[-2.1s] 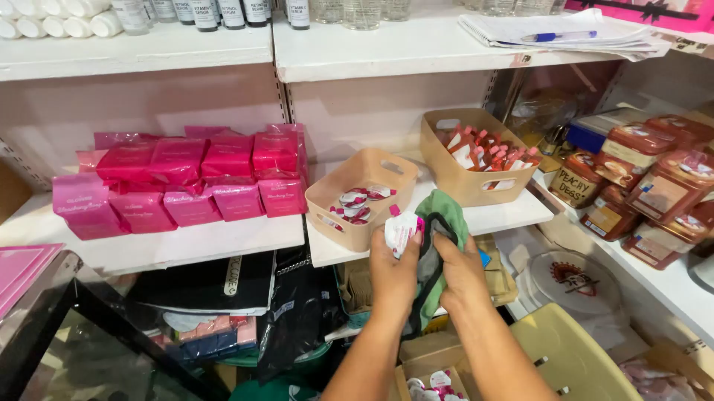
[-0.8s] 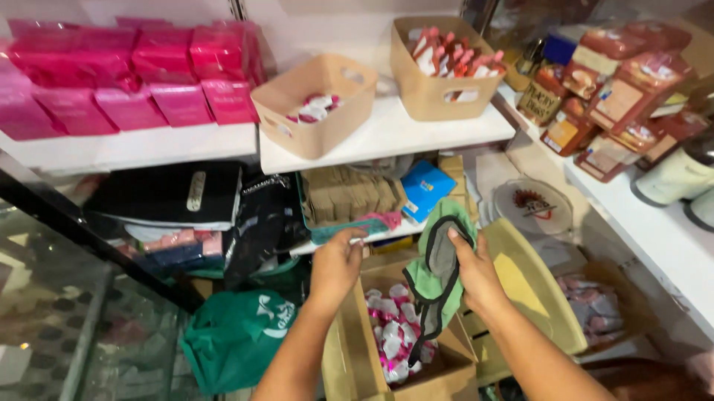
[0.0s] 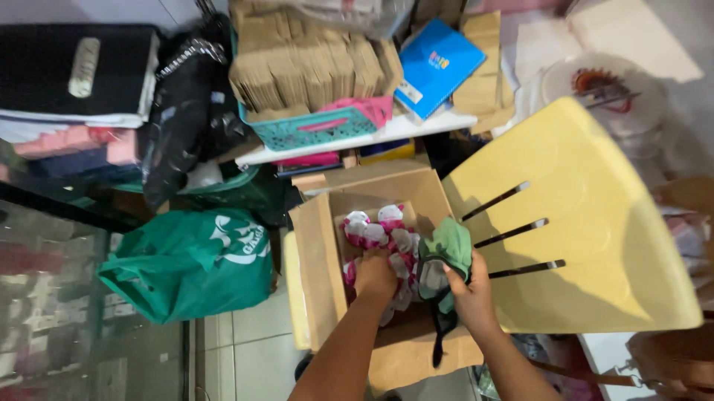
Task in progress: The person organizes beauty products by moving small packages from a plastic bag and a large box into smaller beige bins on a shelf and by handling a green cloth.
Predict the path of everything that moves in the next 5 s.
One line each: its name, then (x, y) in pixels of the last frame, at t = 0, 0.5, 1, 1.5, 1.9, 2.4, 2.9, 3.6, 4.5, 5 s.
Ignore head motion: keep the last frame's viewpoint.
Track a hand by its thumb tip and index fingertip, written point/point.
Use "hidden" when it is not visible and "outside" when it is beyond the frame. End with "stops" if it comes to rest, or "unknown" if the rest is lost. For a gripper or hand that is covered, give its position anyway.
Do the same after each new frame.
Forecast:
green and gray cloth: (443, 267) (427, 247) (423, 244) (412, 240) (404, 239) (420, 200) (365, 160) (411, 145) (425, 139) (399, 104)
white and pink spout pouch: hidden hidden hidden hidden hidden hidden hidden (328, 81) (363, 93) (274, 24)
left hand: (388, 273)/(389, 258) (384, 253)/(387, 228) (381, 232)/(381, 234) (394, 250)/(399, 226) (382, 234)/(401, 219) (381, 195)/(411, 192) (323, 154)/(355, 158) (342, 98)/(335, 73) (338, 69)/(340, 67) (317, 23)/outside
right hand: (446, 267)/(455, 245) (433, 256)/(444, 231) (427, 256)/(436, 232) (412, 257)/(425, 216) (407, 276)/(422, 212) (406, 243)/(427, 148) (355, 196)/(387, 102) (396, 119)/(448, 50) (391, 164)/(505, 38) (382, 89)/outside

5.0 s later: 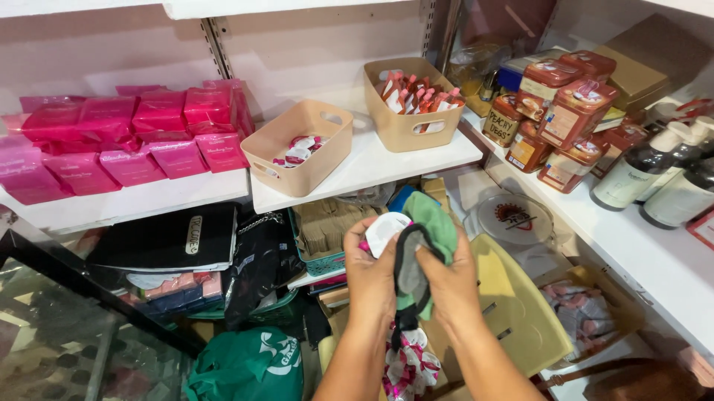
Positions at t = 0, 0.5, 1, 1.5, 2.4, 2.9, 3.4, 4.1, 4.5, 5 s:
green and gray cloth: (422, 251) (385, 222) (385, 208) (393, 234) (448, 325) (440, 353) (444, 348) (462, 337) (449, 311) (441, 292)
white and pink spout pouch: (384, 233) (354, 205) (341, 193) (298, 149) hidden hidden hidden hidden hidden hidden
left hand: (398, 233)/(376, 219) (364, 211)/(343, 198) (347, 199)/(326, 181) (285, 143)/(287, 136) (384, 307)/(384, 291) (401, 360)/(403, 350) (390, 344)/(384, 353) (412, 327)/(405, 326) (446, 311)/(440, 290) (412, 293)/(424, 285)
right hand: (417, 247)/(433, 217) (384, 216)/(396, 191) (385, 189)/(394, 170) (398, 219)/(406, 206) (458, 312)/(459, 299) (443, 354)/(445, 334) (450, 351)/(452, 334) (470, 334)/(469, 319) (450, 324)/(457, 294) (434, 305)/(448, 268)

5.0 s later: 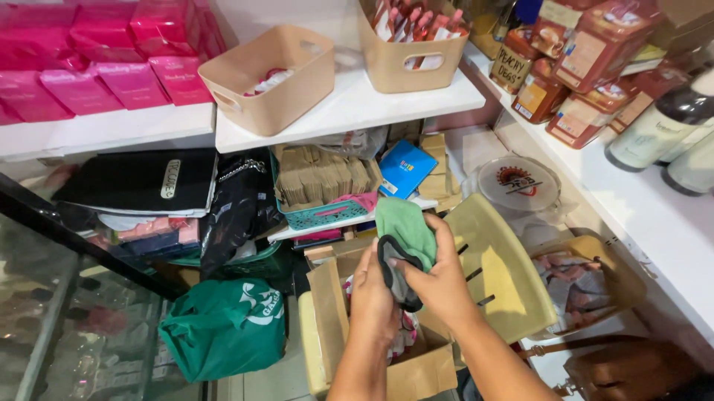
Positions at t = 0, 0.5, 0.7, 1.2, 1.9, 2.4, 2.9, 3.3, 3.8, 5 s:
green and gray cloth: (404, 245) (382, 218) (400, 213) (401, 230) (439, 216) (422, 214) (387, 220) (381, 202) (364, 168) (358, 181)
white and pink spout pouch: hidden hidden (381, 260) (369, 206) (401, 206) (384, 200) (357, 177) (339, 172) (321, 152) (265, 85)
left hand: (373, 246)/(391, 238) (351, 220)/(374, 210) (364, 217)/(384, 205) (349, 199)/(361, 198) (381, 190)/(394, 190) (367, 176)/(381, 169) (344, 167)/(351, 159) (352, 163)/(346, 155) (333, 170)/(314, 155) (251, 99)/(245, 81)
right hand: (394, 260)/(417, 217) (372, 235)/(397, 190) (403, 202)/(410, 183) (400, 240)/(417, 197) (442, 203)/(453, 179) (421, 217)/(439, 175) (385, 210)/(400, 168) (390, 178)/(405, 151) (364, 148)/(389, 125) (365, 165)/(379, 147)

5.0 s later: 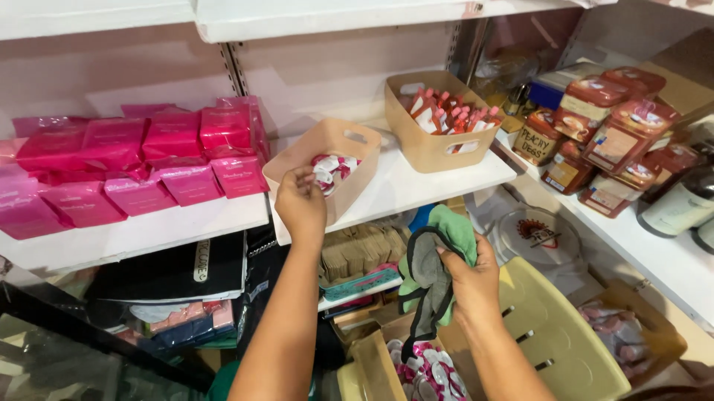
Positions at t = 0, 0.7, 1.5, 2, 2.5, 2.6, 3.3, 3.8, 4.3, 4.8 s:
green and gray cloth: (435, 265) (495, 354) (476, 392) (485, 394) (503, 389) (506, 385) (536, 357) (559, 347) (578, 357) (564, 340)
white and pink spout pouch: hidden hidden hidden (423, 388) (443, 371) (452, 372) (524, 379) (542, 363) (541, 363) (558, 345)
left hand: (311, 186)/(306, 170) (432, 345)/(427, 320) outside/(419, 392) (433, 400)/(409, 394) (443, 377)/(434, 377) (451, 377)/(441, 373) (532, 391)/(521, 362) (547, 368)/(535, 332) (539, 356)/(539, 337) (542, 321)/(536, 326)
right hand: (442, 249)/(453, 229) (507, 339)/(505, 323) (486, 399)/(484, 377) (494, 400)/(493, 379) (520, 384)/(515, 370) (525, 381)/(519, 366) (541, 354)/(544, 329) (559, 334)/(562, 310) (586, 347)/(585, 313) (573, 353)/(574, 298)

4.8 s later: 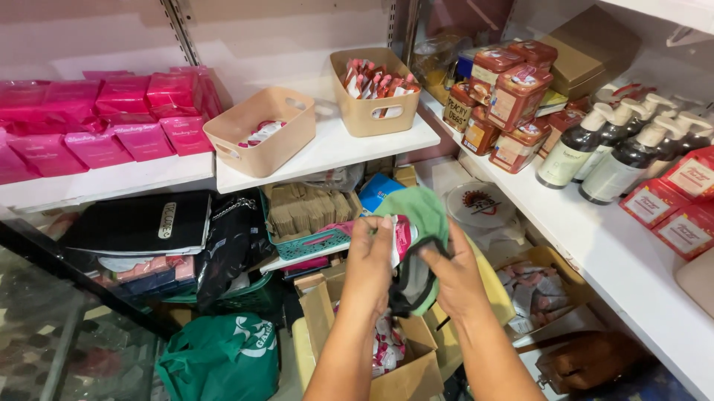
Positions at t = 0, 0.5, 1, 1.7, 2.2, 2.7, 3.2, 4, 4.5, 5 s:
green and gray cloth: (418, 243) (419, 246) (384, 245) (319, 202) (300, 174) (321, 187) (357, 211) (444, 315) (437, 327) (434, 326)
white and pink spout pouch: (398, 238) (391, 235) (353, 218) (310, 176) (277, 139) (265, 129) (264, 136) hidden hidden hidden
left hand: (388, 220)/(389, 228) (384, 217)/(387, 218) (353, 203)/(350, 200) (290, 165)/(304, 166) (282, 178)/(270, 138) (262, 136)/(249, 124) (270, 156)/(268, 153) (391, 298)/(390, 293) (410, 336)/(410, 333) (414, 341)/(411, 340)
right hand: (420, 251)/(431, 212) (424, 249)/(432, 212) (382, 236)/(385, 207) (316, 203)/(327, 171) (291, 158)/(302, 142) (322, 164)/(335, 151) (364, 193)/(371, 183) (447, 307)/(447, 288) (444, 325)/(442, 308) (442, 322)/(440, 307)

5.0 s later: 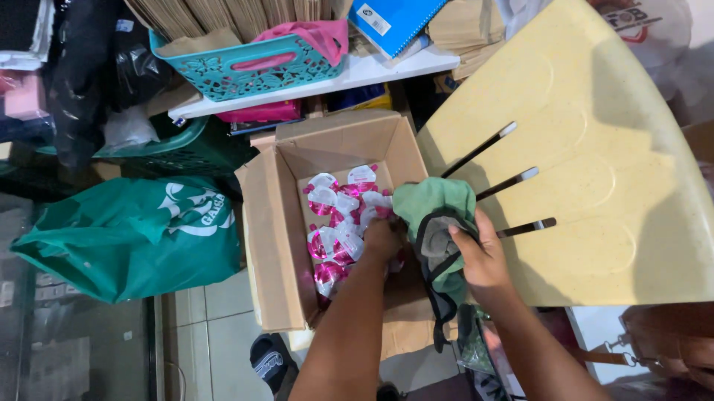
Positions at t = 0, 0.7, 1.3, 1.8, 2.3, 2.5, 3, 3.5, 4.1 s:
green and gray cloth: (436, 232) (374, 231) (388, 243) hidden hidden hidden hidden hidden hidden
white and pink spout pouch: hidden (337, 199) (333, 239) hidden hidden hidden hidden hidden hidden
left hand: (402, 234)/(399, 231) (368, 220)/(371, 195) (338, 253)/(382, 220) unknown
right hand: (453, 229)/(455, 203) (384, 245)/(396, 200) (400, 226)/(410, 174) unknown

